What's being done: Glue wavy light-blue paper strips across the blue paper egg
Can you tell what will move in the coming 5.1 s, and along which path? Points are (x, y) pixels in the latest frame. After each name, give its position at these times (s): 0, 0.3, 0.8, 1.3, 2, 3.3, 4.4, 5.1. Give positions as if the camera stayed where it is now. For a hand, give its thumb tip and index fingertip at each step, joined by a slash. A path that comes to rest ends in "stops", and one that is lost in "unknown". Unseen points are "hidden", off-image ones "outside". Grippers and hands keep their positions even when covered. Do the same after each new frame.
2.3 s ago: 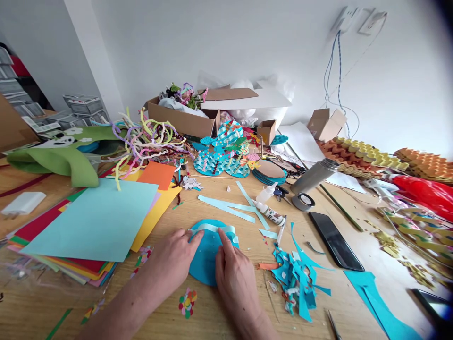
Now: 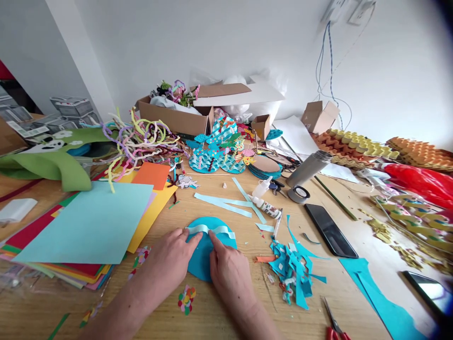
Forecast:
left hand: (182, 247)/(201, 235) (182, 247)/(201, 237) (180, 246)/(190, 247) stops

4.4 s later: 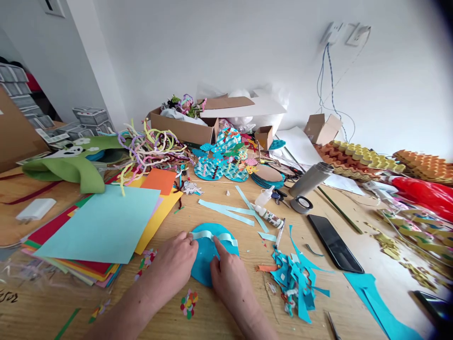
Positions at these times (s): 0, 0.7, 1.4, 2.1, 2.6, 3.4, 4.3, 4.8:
left hand: (185, 250)/(193, 253) (184, 251)/(193, 251) (184, 244)/(195, 240) (184, 238)/(198, 231) (183, 237)/(198, 230) (184, 241)/(199, 233) (186, 244)/(201, 235) (196, 248)/(209, 235)
right hand: (217, 259)/(213, 238) (217, 258)/(213, 239) (252, 236)/(245, 231) (251, 235)/(243, 233) (251, 235)/(244, 232) (245, 244)/(234, 232) (239, 254)/(228, 237) (240, 252)/(231, 234)

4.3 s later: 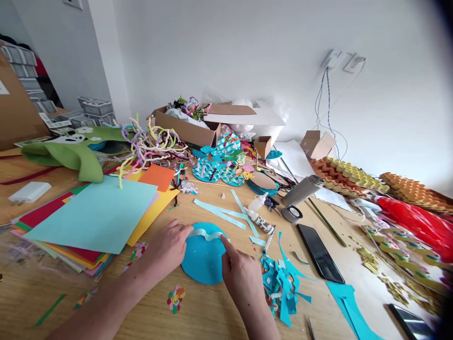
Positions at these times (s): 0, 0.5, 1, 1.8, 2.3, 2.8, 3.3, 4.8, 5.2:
left hand: (179, 239)/(194, 233) (188, 244)/(202, 233) (202, 258)/(209, 238) stops
right hand: (229, 254)/(219, 237) (230, 253)/(222, 235) (239, 247)/(234, 235) (229, 251)/(220, 236) (228, 252)/(219, 238) (226, 254)/(219, 239) (225, 255)/(218, 242) (224, 255)/(219, 243) (224, 254)/(217, 246)

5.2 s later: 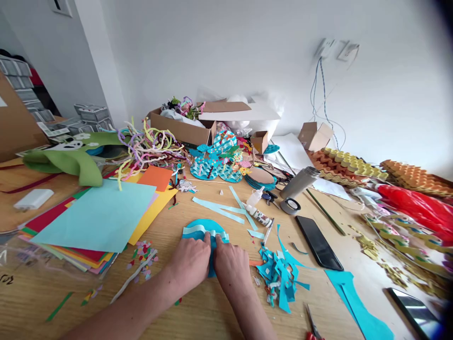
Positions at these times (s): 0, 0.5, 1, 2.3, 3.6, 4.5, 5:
blue paper egg: (206, 248) (206, 248) (206, 248) (204, 248) (212, 231) (214, 230) (212, 239)
wavy light-blue paper strip: (207, 230) (207, 231) (207, 231) (206, 232) (211, 216) (213, 216) (212, 225)
left hand: (202, 253)/(208, 233) (203, 255)/(209, 232) (203, 252)/(208, 234) (182, 221)/(190, 210) (191, 225)/(194, 208) (196, 222)/(194, 209) (198, 229)/(197, 216)
right hand: (223, 248)/(217, 241) (225, 246)/(217, 236) (222, 246)/(216, 239) (230, 240)/(225, 230) (238, 233)/(243, 220) (243, 233)/(242, 214) (225, 243)/(210, 224)

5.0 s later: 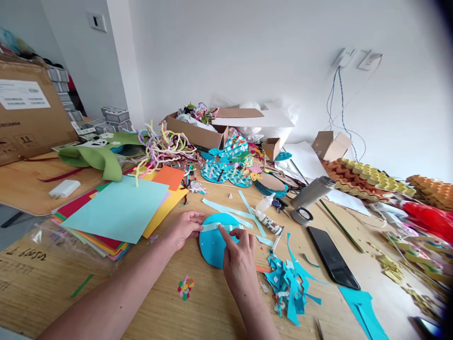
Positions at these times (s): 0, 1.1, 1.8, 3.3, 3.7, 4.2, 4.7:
right hand: (234, 246)/(220, 226) (227, 246)/(215, 225) stops

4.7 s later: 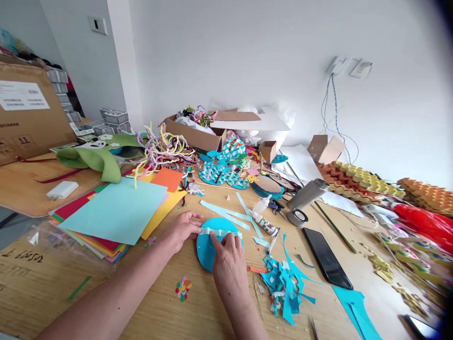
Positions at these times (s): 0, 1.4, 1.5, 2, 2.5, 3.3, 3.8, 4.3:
left hand: (207, 231)/(203, 218) (204, 225)/(203, 213) (204, 225)/(202, 214) (202, 225)/(201, 215) (200, 224)/(200, 215) (194, 226)/(203, 215) stops
right hand: (223, 248)/(211, 232) (245, 232)/(240, 240) (244, 232)/(240, 241) (242, 233)/(237, 233) (242, 232)/(242, 232) (222, 237)/(210, 232) (211, 236)/(205, 230) (213, 233)/(204, 233)

